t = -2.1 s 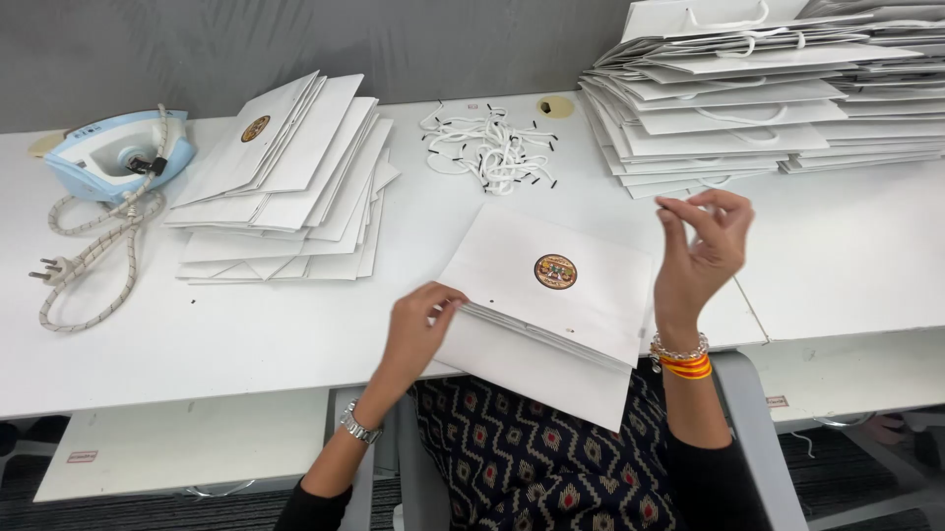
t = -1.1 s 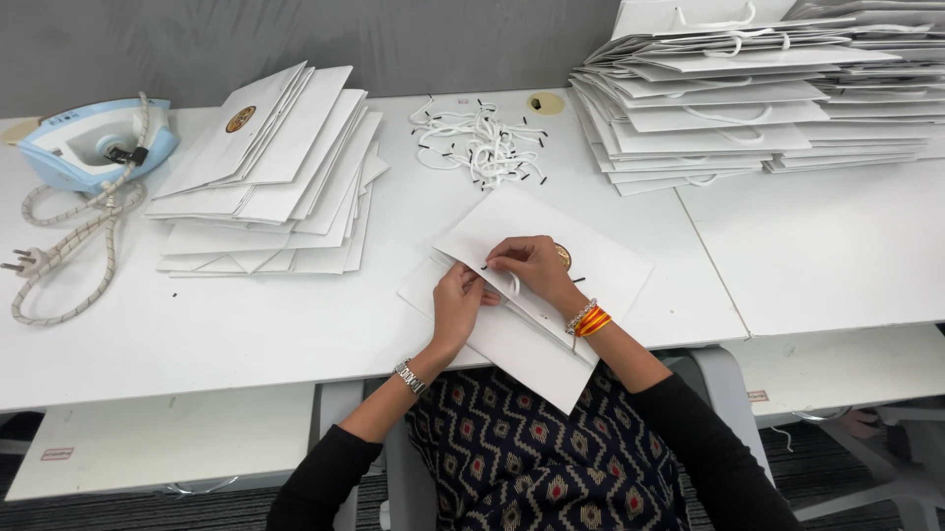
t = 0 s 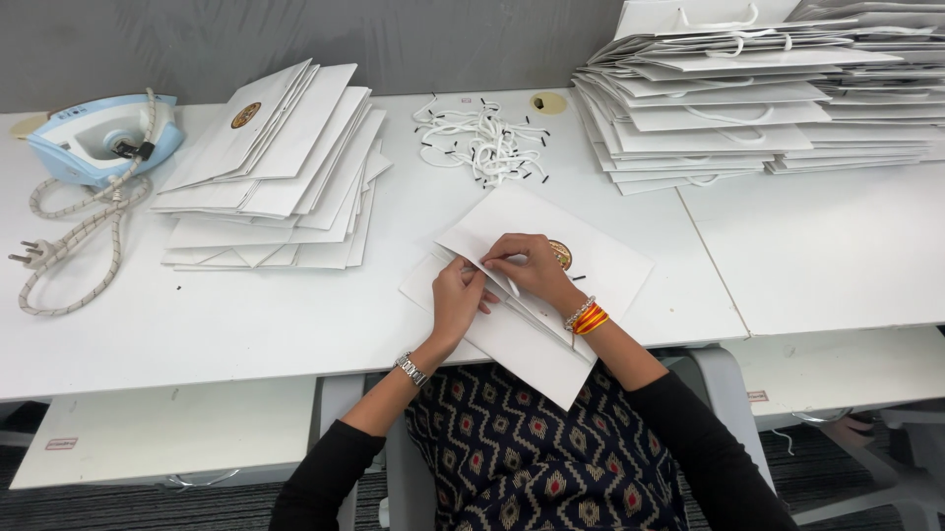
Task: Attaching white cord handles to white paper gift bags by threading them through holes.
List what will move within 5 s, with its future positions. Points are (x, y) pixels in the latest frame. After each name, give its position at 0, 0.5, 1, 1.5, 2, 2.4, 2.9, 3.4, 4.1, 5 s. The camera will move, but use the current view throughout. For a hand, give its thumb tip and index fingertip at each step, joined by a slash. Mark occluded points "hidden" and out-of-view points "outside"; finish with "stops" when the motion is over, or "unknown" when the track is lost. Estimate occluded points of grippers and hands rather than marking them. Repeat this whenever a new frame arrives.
white cord handle with black tips: (515, 286) (517, 286) (523, 275) (542, 265) (560, 251) (563, 253) (549, 273) (549, 277) (564, 259) (524, 275)
left hand: (481, 270)/(486, 273) (482, 272)/(480, 276) (482, 271)/(480, 277) (475, 263)/(483, 263) (481, 268)/(487, 265) (483, 271)/(487, 271) (487, 270)/(491, 272) (545, 315)/(544, 328) (501, 309)/(502, 319) (500, 303)/(500, 318)
right hand: (488, 265)/(483, 261) (492, 269)/(482, 265) (491, 263)/(481, 248) (499, 250)/(499, 247) (500, 250)/(502, 248) (507, 253)/(511, 251) (567, 281)/(569, 284) (556, 282)/(555, 289) (624, 261)/(609, 276) (515, 317)/(518, 313)

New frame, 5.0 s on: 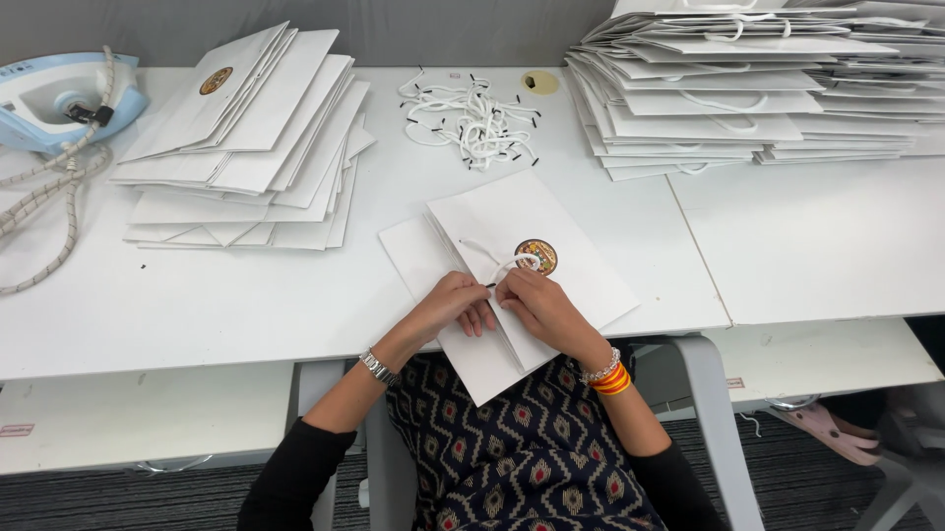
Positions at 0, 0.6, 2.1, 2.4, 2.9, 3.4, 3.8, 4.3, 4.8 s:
white cord handle with black tips: (514, 261) (513, 255) (503, 257) (506, 262) (506, 264) (505, 266) (510, 266) (532, 256) (561, 258)
left hand: (488, 288)/(487, 304) (491, 286)/(492, 305) (491, 287)/(492, 302) (482, 291)/(496, 298) (497, 303)/(503, 295) (494, 307)/(495, 304) (490, 299)/(493, 303) (494, 282)/(495, 302) (491, 288)/(493, 301)
right hand: (504, 303)/(507, 300) (507, 296)/(507, 294) (513, 275)/(512, 268) (518, 282)/(507, 278) (515, 295)/(512, 293) (504, 300)/(496, 289) (518, 302)/(502, 291) (545, 272)/(538, 265) (573, 259)/(575, 252)

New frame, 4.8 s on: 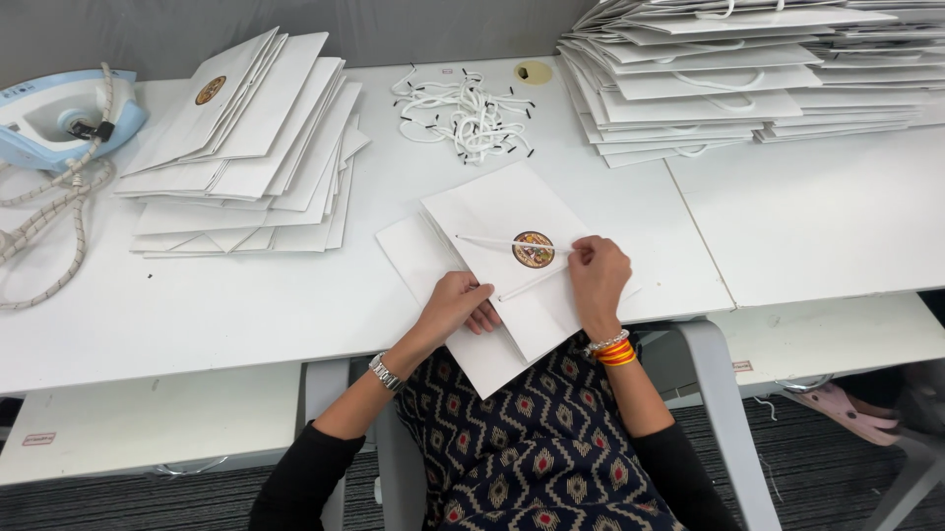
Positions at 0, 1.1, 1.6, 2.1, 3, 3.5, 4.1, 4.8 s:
white paper gift bag with round logo: (505, 274) (499, 280) (504, 282) (504, 280) (505, 280) (509, 284) (507, 283) (482, 296)
white cord handle with black tips: (558, 252) (526, 254) stops
white cord handle with black tips: hidden (512, 142) (514, 91) (519, 74) (531, 35) (578, 111) (603, 124) (547, 225)
left hand: (490, 285)/(494, 298) (491, 291)/(493, 306) (491, 293)/(491, 307) (489, 290)/(492, 304) (489, 289)/(490, 304) (481, 294)/(473, 298) (471, 245)/(478, 235) (435, 298)/(448, 236)
right hand: (572, 253)/(574, 245) (531, 141)/(540, 137) (548, 33)/(542, 36) unknown

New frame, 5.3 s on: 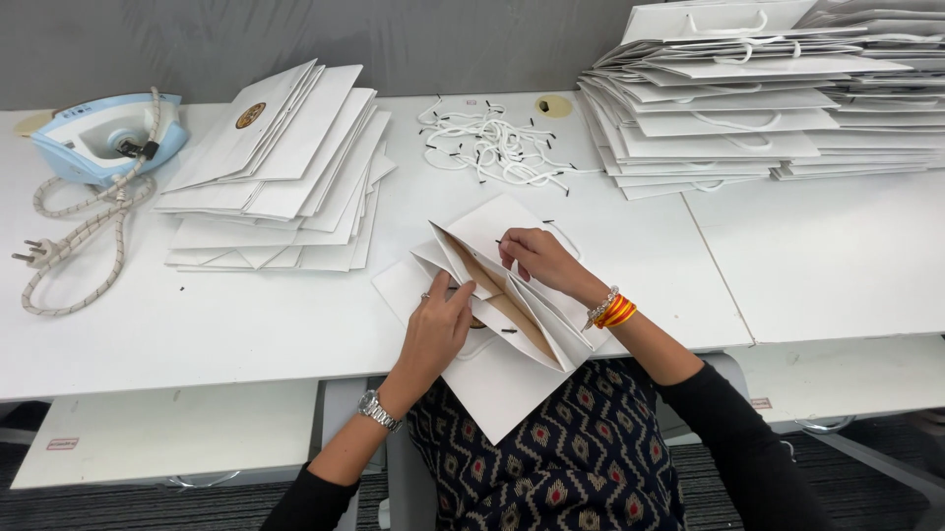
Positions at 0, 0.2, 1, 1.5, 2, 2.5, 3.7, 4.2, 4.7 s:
white cord handle with black tips: (569, 246) (569, 253) (568, 272) (566, 275) (555, 289) (546, 286) (553, 277) (542, 268) (560, 243)
left hand: (466, 305)/(470, 282) (479, 309)/(464, 282) (509, 318)/(477, 284) (485, 325)/(497, 319) (453, 282)/(463, 278) (444, 278)/(450, 271) (452, 279)/(460, 297) (484, 310)/(476, 297) (489, 324)/(481, 299)
right hand: (504, 245)/(505, 262) (500, 250)/(507, 268) (506, 258)/(504, 280) (507, 253)/(498, 278) (482, 272)/(469, 278) (459, 266)/(456, 262) (460, 264)/(458, 260) (501, 261)/(498, 257) (645, 229)/(644, 227)

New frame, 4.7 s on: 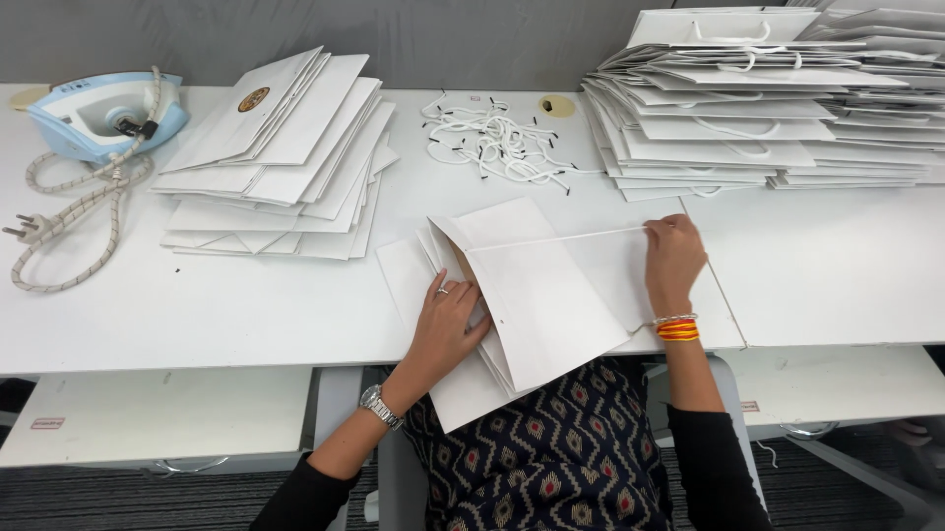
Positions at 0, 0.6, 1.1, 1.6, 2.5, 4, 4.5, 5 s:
white cord handle with black tips: (561, 239) (567, 248) (527, 279) (527, 280) (535, 283) (530, 288) (528, 275) (530, 280)
left hand: (489, 317)/(481, 292) (487, 311)/(486, 295) (489, 326)/(485, 318) (490, 328)/(483, 319) (500, 316)/(493, 305) (498, 331)/(503, 326) stops
right hand: (647, 228)/(646, 226) (646, 235)/(649, 229) (510, 318)/(500, 310) (515, 326)/(506, 321) (533, 323)/(525, 317) (532, 326)/(525, 322) (524, 323)/(517, 318) (512, 332)/(505, 324)

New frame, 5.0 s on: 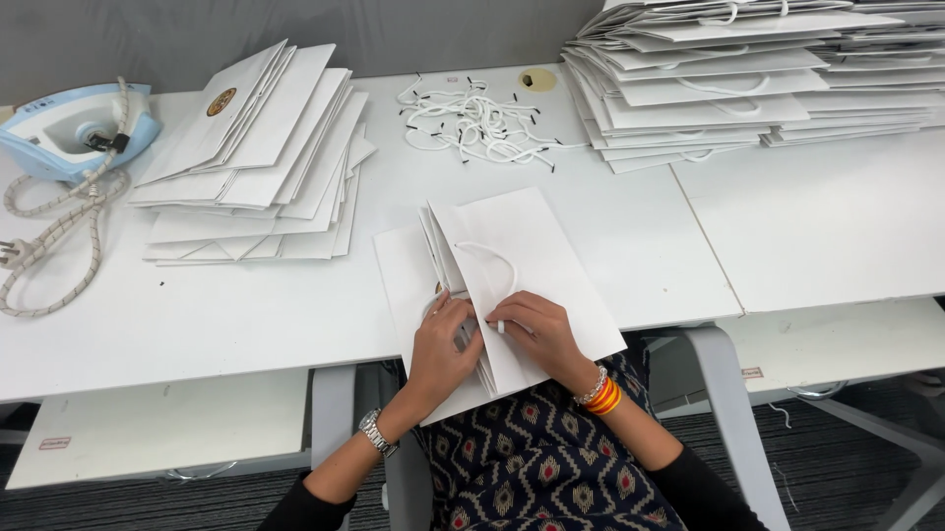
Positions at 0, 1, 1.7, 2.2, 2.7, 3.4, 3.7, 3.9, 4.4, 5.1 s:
white paper gift bag with round logo: (493, 301) (486, 299) (486, 298) (485, 298) (491, 299) (488, 299) (490, 301) (492, 299) (498, 236) (732, 17)
white cord handle with black tips: (511, 268) (508, 265) (517, 269) (578, 256) (600, 256) (579, 270) (504, 288) stops
left hand: (481, 324)/(483, 319) (478, 333)/(478, 307) (476, 329)/(481, 302) (473, 328)/(479, 302) (474, 328)/(480, 303) (479, 328)/(487, 311) (477, 328)/(486, 311) (476, 330)/(485, 307) (489, 378)/(479, 321) (513, 372)/(512, 323)
right hand: (500, 323)/(492, 315) (514, 300)/(512, 304) (546, 271)/(543, 280) (586, 270)/(600, 254) (611, 260)/(615, 253) (598, 271)/(599, 272) (598, 275)/(599, 269) (582, 283)/(597, 279) (589, 224)/(585, 250) (721, 48)/(710, 68)

